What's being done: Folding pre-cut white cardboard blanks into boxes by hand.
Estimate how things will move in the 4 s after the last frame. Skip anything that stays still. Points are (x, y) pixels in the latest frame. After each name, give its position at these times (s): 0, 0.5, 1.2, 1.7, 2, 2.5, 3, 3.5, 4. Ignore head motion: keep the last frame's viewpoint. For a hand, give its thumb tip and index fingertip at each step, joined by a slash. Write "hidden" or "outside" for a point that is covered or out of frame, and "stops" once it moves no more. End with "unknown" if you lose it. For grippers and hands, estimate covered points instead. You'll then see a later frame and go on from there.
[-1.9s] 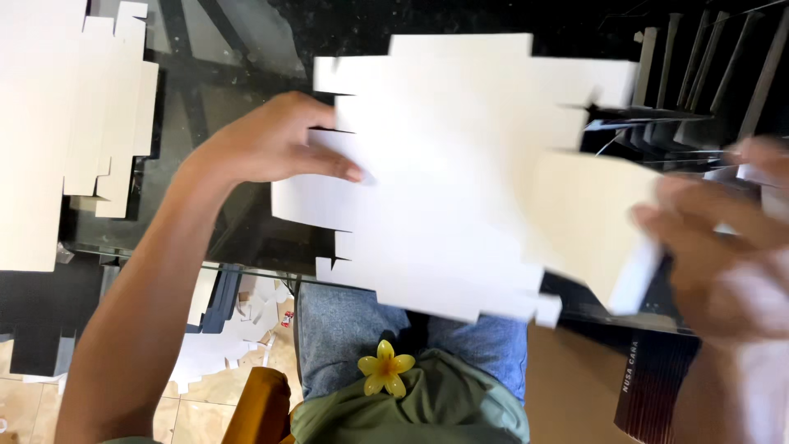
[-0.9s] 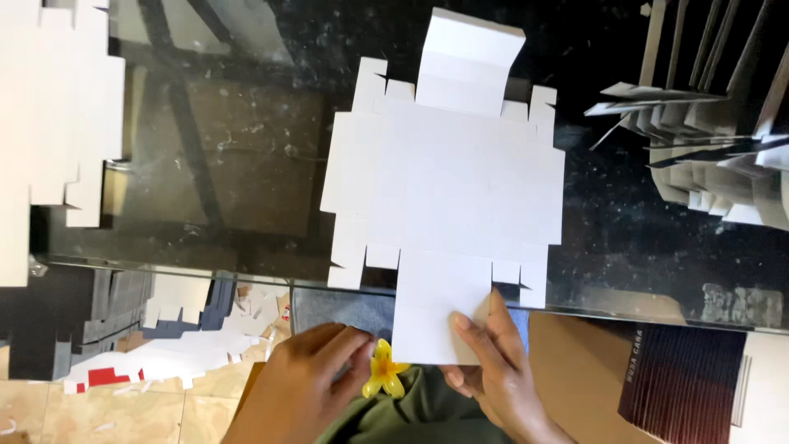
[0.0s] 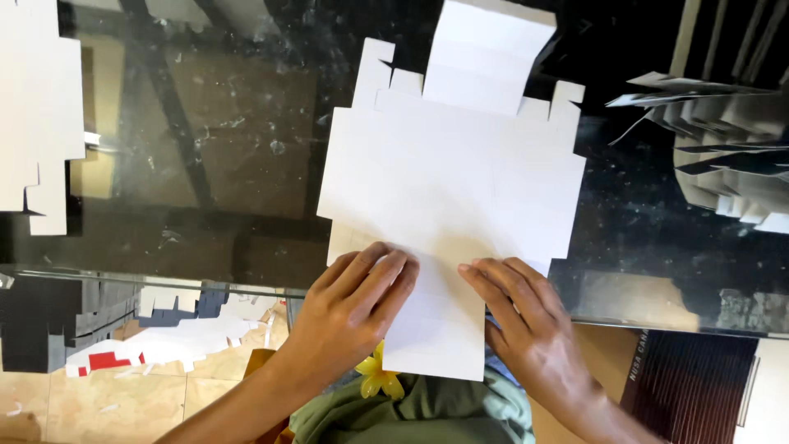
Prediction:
white die-cut cardboard box blank with black underside: (452, 184) (455, 182) (459, 166) (456, 174) (460, 178) (467, 161) (475, 156) (465, 154) (463, 144)
left hand: (393, 267)/(407, 267) (418, 254)/(410, 224) (429, 242)/(419, 135) (411, 306)/(422, 288) (403, 311)/(421, 292) (417, 269)/(446, 173) (439, 297)/(443, 288) (422, 307)/(436, 293) (426, 263)/(448, 211)
right hand: (503, 306)/(466, 272) (477, 272)/(476, 259) (473, 255)/(550, 150) (494, 307)/(470, 295) (530, 318)/(474, 295) (468, 272)/(490, 185) (500, 301)/(490, 296) (522, 301)/(485, 294) (475, 276)/(477, 218)

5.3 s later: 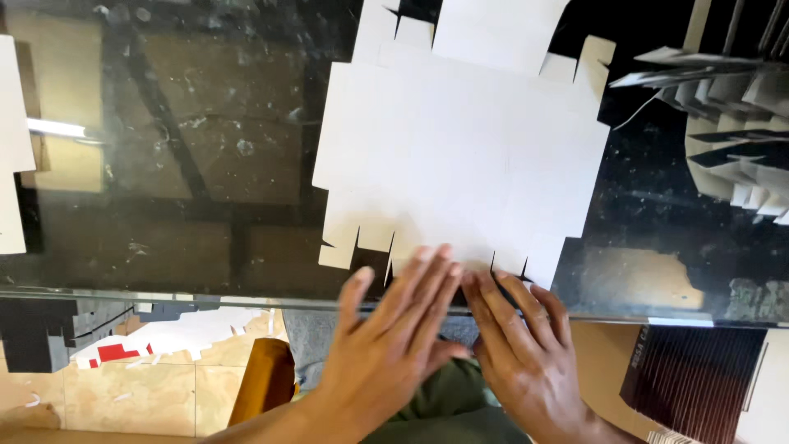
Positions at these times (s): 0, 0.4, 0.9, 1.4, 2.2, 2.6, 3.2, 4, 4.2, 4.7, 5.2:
white die-cut cardboard box blank with black underside: (460, 148) (458, 144) (404, 166) (412, 159) (410, 160) (411, 164) (415, 158) (406, 179) (409, 180) (416, 171) (410, 168)
left hand: (462, 340)/(444, 264) (423, 401)/(435, 288) (269, 192)/(231, 113) (306, 238)/(266, 236) (316, 255)/(294, 231) (301, 289)/(259, 209) (341, 294)/(368, 261) (351, 259)/(373, 235) (336, 253)/(358, 235) (349, 209)/(347, 110) (453, 300)/(474, 208)
right hand: (487, 320)/(468, 280) (462, 329)/(495, 283) (484, 304)/(470, 312) (612, 263)/(627, 242) (509, 288)/(516, 254) (505, 285)/(514, 249) (505, 290)/(506, 252) (504, 271)/(448, 240) (504, 258)/(454, 235) (480, 216)/(477, 129) (491, 207)/(481, 101)

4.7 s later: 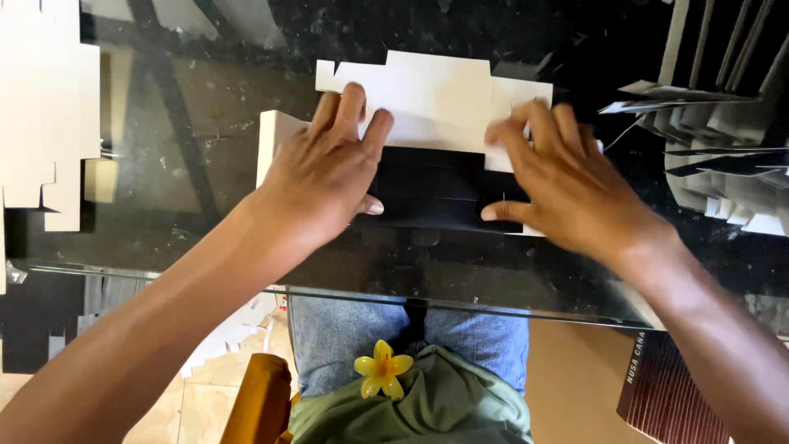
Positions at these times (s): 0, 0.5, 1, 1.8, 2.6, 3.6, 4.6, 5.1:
white die-cut cardboard box blank with black underside: (434, 179) (429, 175) (425, 183) (459, 178) (460, 168) (455, 163) (457, 170) (456, 181)
left hand: (371, 211)/(377, 124) (465, 294)/(487, 207) (366, 268)/(364, 223) (369, 262)/(378, 257) (394, 229)/(417, 204) (399, 230)/(410, 201) (462, 268)/(478, 229) (372, 233)/(375, 197)
right hand: (489, 221)/(489, 145) (499, 214)/(493, 121) (479, 214)/(480, 142) (516, 277)/(498, 274) (484, 250)/(482, 213) (475, 243)/(476, 199) (511, 277)/(484, 242) (457, 269)/(481, 229)

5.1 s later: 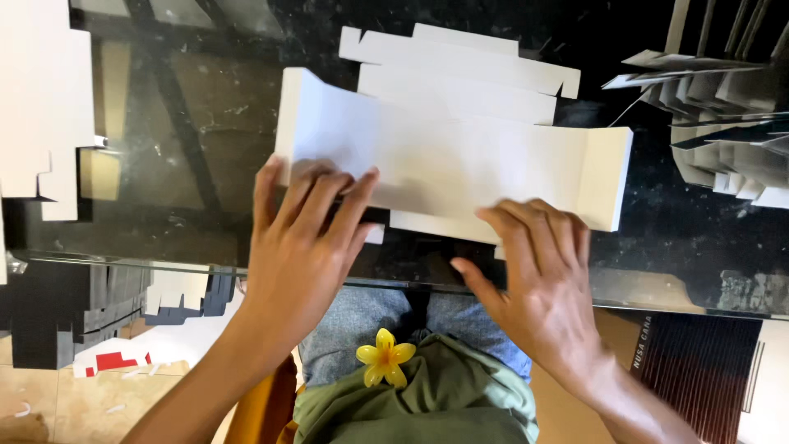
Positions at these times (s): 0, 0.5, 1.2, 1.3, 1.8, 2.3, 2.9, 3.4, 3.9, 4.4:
white die-cut cardboard box blank with black underside: (454, 164) (472, 151) (452, 158) (453, 156) (455, 156) (451, 145) (447, 163) (447, 162) (450, 157) (455, 158)
left hand: (369, 220)/(371, 182) (429, 285)/(401, 238) (408, 213)/(405, 216) (410, 214)/(407, 213) (406, 214)/(407, 219) (396, 223)/(408, 222) (405, 246)/(421, 249) (399, 269)/(403, 237) (390, 303)/(348, 231) (393, 267)/(405, 236)
right hand: (456, 254)/(480, 213) (455, 216)/(432, 208) (554, 212)/(523, 212) (557, 224)/(520, 221) (496, 245)/(492, 221) (553, 253)/(589, 212) (536, 238)/(548, 224) (552, 248)/(517, 225) (547, 269)/(495, 224) (560, 275)/(496, 234)

